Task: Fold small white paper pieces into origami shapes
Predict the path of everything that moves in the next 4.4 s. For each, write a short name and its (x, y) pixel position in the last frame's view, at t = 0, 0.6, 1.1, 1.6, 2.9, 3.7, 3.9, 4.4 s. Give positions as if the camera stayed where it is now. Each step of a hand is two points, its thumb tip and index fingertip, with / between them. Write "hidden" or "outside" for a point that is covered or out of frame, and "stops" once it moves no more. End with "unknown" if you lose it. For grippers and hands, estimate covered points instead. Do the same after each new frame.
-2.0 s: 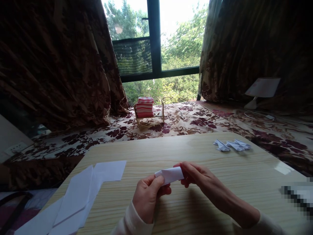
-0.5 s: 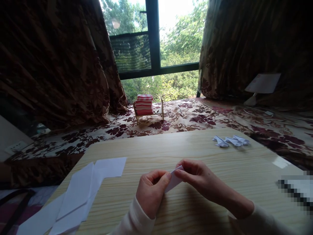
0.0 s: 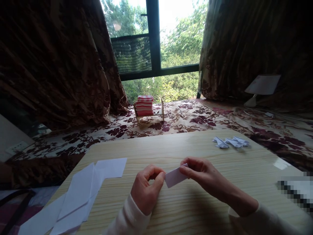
small white folded paper: (176, 177) (177, 207) (167, 193) (164, 192) (163, 193) (168, 200) (175, 198) (170, 185)
left hand: (166, 173)/(167, 180) (168, 195)/(170, 207) (160, 185)/(160, 195) (159, 194)/(164, 185) (150, 204)/(158, 193) (162, 205)/(159, 199) (167, 191)/(169, 186) (168, 173)/(167, 183)
right hand: (178, 169)/(180, 174) (178, 196)/(186, 209) (173, 197)/(164, 195) (171, 200)/(164, 191) (182, 197)/(173, 196) (183, 198)/(175, 196) (178, 189)/(175, 190) (173, 175)/(186, 188)

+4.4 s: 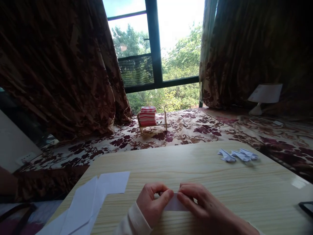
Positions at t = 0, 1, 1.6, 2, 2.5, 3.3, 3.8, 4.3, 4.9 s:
small white folded paper: (174, 204) (177, 187) (173, 182) (174, 181) (175, 190) (178, 192) (177, 191) (177, 192) (167, 196)
left hand: (172, 190)/(172, 201) (171, 185)/(169, 203) (166, 180)/(166, 197) (173, 188)/(173, 196) (178, 194)/(183, 202) (179, 193)/(179, 202) (179, 194)/(179, 202) (177, 190)/(182, 195) unknown
right hand: (177, 193)/(191, 208) (176, 191)/(186, 202) (183, 190)/(175, 174) (183, 189)/(175, 175) (178, 193)/(177, 199) (182, 188)/(175, 177) (184, 187)/(174, 175) (185, 186)/(179, 187) (181, 212)/(174, 221)

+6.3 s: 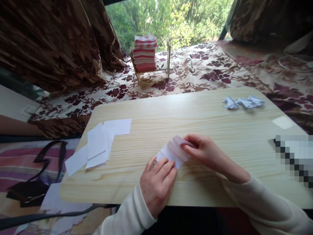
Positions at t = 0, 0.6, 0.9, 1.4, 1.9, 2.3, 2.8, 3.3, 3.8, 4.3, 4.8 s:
small white folded paper: (174, 153) (174, 164) (174, 170) (172, 171) (171, 172) (173, 174) (173, 174) (172, 174) (171, 175) stops
left hand: (173, 179)/(179, 172) (173, 186)/(175, 170) (175, 192)/(176, 173) (179, 191)/(176, 172) (177, 191)/(176, 170) (177, 191)/(177, 172) (176, 191)/(176, 172) stops
right hand: (183, 146)/(186, 151) (182, 154)/(177, 155) (185, 163)/(179, 160) (182, 168)/(175, 166) (183, 179)/(174, 170) (182, 179)/(173, 172) (181, 179)/(173, 172) (179, 181)/(171, 173) (181, 185)/(171, 174) (181, 181)/(172, 171) (181, 186)/(172, 175)

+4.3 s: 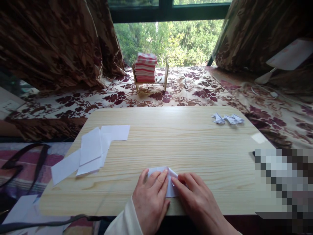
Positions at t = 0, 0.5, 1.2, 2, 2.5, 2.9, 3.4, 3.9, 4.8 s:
small white folded paper: (170, 183) (169, 183) (172, 180) (179, 192) stops
left hand: (171, 197)/(173, 179) (172, 198)/(173, 180) (172, 184)/(176, 175) (168, 195)/(173, 183) (170, 197)/(173, 184) (170, 197)/(174, 184) (172, 196)/(175, 182) (171, 196)/(175, 183) (174, 196)/(177, 183)
right hand: (179, 188)/(170, 178) (179, 191)/(170, 181) (184, 193)/(170, 184) (200, 179)/(186, 171) (189, 188)/(181, 185) (186, 189)/(181, 185) (188, 188)/(181, 184) (190, 192)/(182, 188) (188, 190)/(180, 184)

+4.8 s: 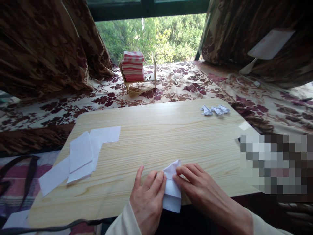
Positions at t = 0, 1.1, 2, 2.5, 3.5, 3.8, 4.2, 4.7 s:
small white folded paper: (172, 187) (173, 184) (166, 177) (168, 174) (167, 179) (163, 181) (163, 182) (165, 179)
left hand: (166, 190)/(169, 177) (168, 194)/(170, 180) (159, 167)/(166, 173) (162, 169)/(166, 176) (158, 164)/(163, 171) (156, 162)/(158, 171) stops
right hand: (179, 182)/(171, 178) (182, 162)/(174, 160) (171, 161)/(171, 170) (169, 159)/(165, 166) (166, 166)/(159, 167) (169, 166)/(154, 166) (169, 167)/(153, 164) (169, 166)/(156, 163)

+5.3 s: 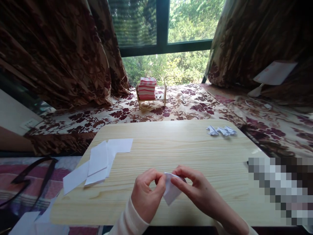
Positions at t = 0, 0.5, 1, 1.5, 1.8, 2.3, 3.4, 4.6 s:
small white folded paper: (172, 188) (176, 185) (178, 188) (179, 191) (179, 192) (174, 194) (176, 199) (166, 197)
left hand: (165, 176)/(166, 189) (166, 182)/(166, 185) (165, 184)/(170, 193) (168, 190)/(172, 188) (170, 190)/(173, 201) (165, 177)/(163, 188) (168, 180)/(171, 189) (166, 174)/(168, 182)
right hand: (171, 178)/(172, 185) (176, 172)/(174, 186) (175, 175)/(174, 184) (176, 175)/(179, 186) (176, 173)/(179, 185) (177, 180)/(179, 187) (177, 174)/(178, 186) (172, 187)/(161, 181)

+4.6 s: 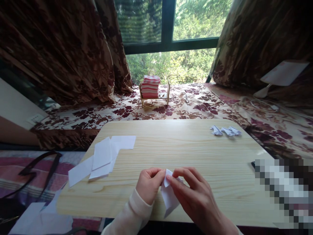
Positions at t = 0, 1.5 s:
small white folded paper: (170, 193) (175, 187)
left hand: (169, 171)/(172, 178) (167, 178)/(174, 171)
right hand: (176, 184)/(165, 177) (179, 173)/(172, 168)

